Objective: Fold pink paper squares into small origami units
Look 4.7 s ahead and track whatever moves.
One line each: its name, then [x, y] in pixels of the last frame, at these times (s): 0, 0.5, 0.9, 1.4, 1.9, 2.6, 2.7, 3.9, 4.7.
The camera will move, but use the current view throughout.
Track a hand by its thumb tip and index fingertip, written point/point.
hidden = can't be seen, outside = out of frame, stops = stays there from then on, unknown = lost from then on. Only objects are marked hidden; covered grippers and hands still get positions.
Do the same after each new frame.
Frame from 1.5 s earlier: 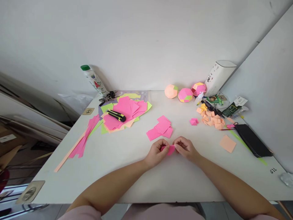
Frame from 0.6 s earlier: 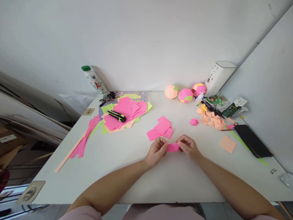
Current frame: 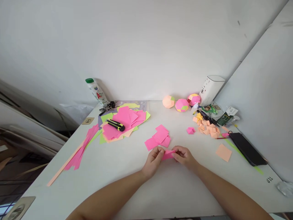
small folded pink paper square: [168, 155] [171, 162] [169, 158] [168, 157] [167, 156] [170, 157] stops
left hand: [164, 150]/[164, 153] [170, 159]/[170, 149] [167, 156]/[165, 151] [168, 158]/[171, 150] [169, 157]/[172, 154] [169, 157]/[174, 155] [169, 157]/[174, 155] [168, 155]/[170, 152] [168, 156]/[168, 151]
right hand: [172, 154]/[173, 157] [173, 158]/[178, 160] [170, 157]/[175, 161] [170, 158]/[172, 161] [171, 156]/[173, 156] [172, 155]/[172, 155] [172, 155]/[172, 155] [171, 155]/[169, 154] [170, 155]/[167, 154]

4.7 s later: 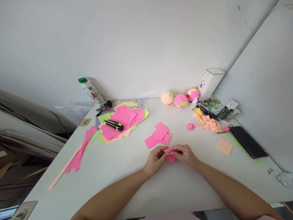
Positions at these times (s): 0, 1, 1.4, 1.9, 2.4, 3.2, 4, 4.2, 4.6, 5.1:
left hand: [168, 153]/[168, 148] [168, 152]/[168, 155] [167, 152]/[165, 154] [168, 153]/[166, 154] [168, 155]/[167, 157] [170, 156]/[167, 160] [162, 145]/[164, 148] [162, 146]/[163, 146] [165, 148]/[163, 145] [166, 150]/[164, 149]
right hand: [171, 152]/[167, 151] [171, 153]/[169, 154] [171, 153]/[169, 154] [170, 154]/[169, 155] [170, 155]/[170, 158] [173, 157]/[175, 158] [172, 152]/[174, 153] [172, 151]/[174, 152] [172, 152]/[172, 152] [172, 152]/[171, 148]

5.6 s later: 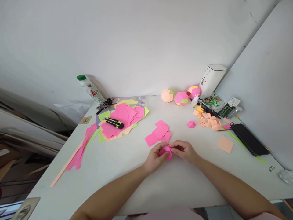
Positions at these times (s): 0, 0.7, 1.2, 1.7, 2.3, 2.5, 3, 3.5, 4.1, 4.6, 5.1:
left hand: [169, 152]/[169, 145] [170, 152]/[170, 146] [170, 152]/[169, 147] [169, 151]/[168, 147] [170, 151]/[168, 147] [169, 151]/[168, 147] [168, 151]/[169, 150] [168, 151]/[170, 151] [169, 151]/[170, 152] stops
right hand: [172, 149]/[170, 148] [172, 150]/[169, 150] [171, 150]/[169, 150] [172, 150]/[169, 151] [172, 150]/[169, 151] [171, 153]/[167, 150] [172, 152]/[168, 152] [172, 151]/[169, 153] [172, 151]/[168, 152] [172, 151]/[169, 153] [172, 152]/[170, 154]

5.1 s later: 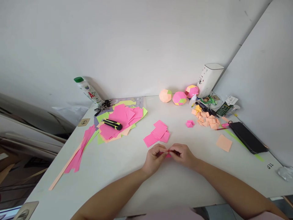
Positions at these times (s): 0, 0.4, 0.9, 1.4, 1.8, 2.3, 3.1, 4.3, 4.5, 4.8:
left hand: [168, 152]/[168, 154] [169, 154]/[169, 156] [169, 152]/[163, 156] [169, 152]/[170, 152] [168, 152]/[171, 151] [168, 153]/[171, 151] [168, 152]/[170, 151] [168, 152]/[170, 151] [168, 151]/[170, 153] [168, 152]/[170, 155]
right hand: [171, 151]/[169, 154] [171, 155]/[173, 159] [170, 151]/[170, 154] [170, 151]/[169, 151] [170, 150]/[170, 152] [170, 150]/[171, 151] stops

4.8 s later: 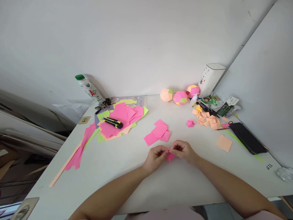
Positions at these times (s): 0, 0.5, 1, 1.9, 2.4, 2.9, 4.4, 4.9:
small folded pink paper square: [170, 156] [169, 156] [171, 156] [172, 156] [171, 154] [169, 148] [168, 150] [168, 151]
left hand: [169, 151]/[171, 154] [169, 151]/[170, 154] [170, 152]/[165, 157] [169, 151]/[163, 157] [168, 150]/[166, 153] [166, 148]/[165, 144] [169, 150]/[168, 146] [169, 151]/[168, 146]
right hand: [170, 151]/[173, 152] [170, 152]/[172, 154] [171, 154]/[176, 155] [173, 153]/[177, 154] [172, 152]/[174, 153] [171, 150]/[173, 152] [171, 149]/[170, 147] [171, 150]/[170, 148]

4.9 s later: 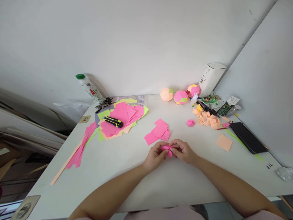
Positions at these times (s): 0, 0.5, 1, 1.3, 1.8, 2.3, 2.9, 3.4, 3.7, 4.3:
left hand: [169, 150]/[169, 145] [169, 149]/[168, 145] [169, 149]/[167, 145] [168, 149]/[168, 148] [168, 149]/[168, 151] [168, 150]/[168, 152] [168, 150]/[164, 154] [168, 150]/[166, 153] stops
right hand: [171, 149]/[170, 147] [171, 149]/[170, 148] [170, 151]/[167, 151] [171, 150]/[168, 149] [171, 149]/[169, 150] [171, 150]/[170, 153] [171, 151]/[171, 155] [170, 151]/[171, 156] [170, 150]/[170, 154] [170, 150]/[169, 152]

